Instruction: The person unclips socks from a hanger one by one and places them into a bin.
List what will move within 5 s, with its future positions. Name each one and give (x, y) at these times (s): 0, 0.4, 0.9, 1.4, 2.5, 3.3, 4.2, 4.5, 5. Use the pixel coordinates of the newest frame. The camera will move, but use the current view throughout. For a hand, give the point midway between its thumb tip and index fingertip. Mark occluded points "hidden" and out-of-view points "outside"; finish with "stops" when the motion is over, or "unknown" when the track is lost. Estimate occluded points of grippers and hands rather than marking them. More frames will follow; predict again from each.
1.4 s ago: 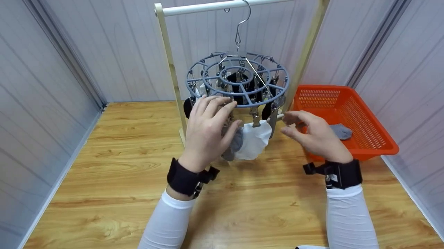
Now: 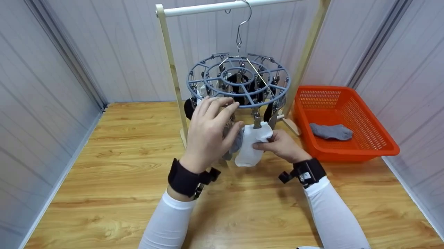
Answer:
white sock: (251, 145) (252, 145) (253, 146) (251, 148) (249, 148) (255, 149) (266, 145) (269, 142) (281, 135)
left hand: (238, 111) (239, 111) (247, 118) (246, 117) (243, 117) (243, 118) (243, 118) (245, 118) (239, 112)
right hand: (251, 141) (251, 142) (250, 143) (248, 145) (247, 146) (253, 143) (266, 140) (269, 137) (282, 131)

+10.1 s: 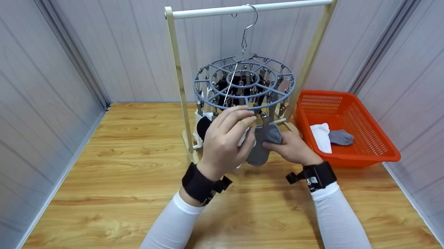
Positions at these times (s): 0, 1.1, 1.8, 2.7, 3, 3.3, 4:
gray sock: (262, 145) (258, 148) (254, 150) (255, 150) (258, 150) (264, 148) (281, 141)
right hand: (259, 142) (252, 147) (250, 149) (252, 147) (256, 147) (261, 146) (278, 137)

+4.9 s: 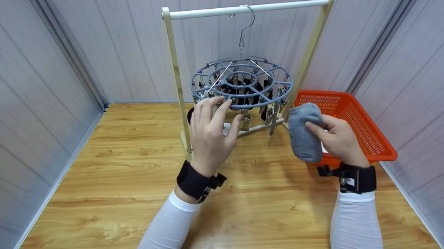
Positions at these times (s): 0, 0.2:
gray sock: (305, 132) (314, 126)
right hand: (304, 124) (314, 116)

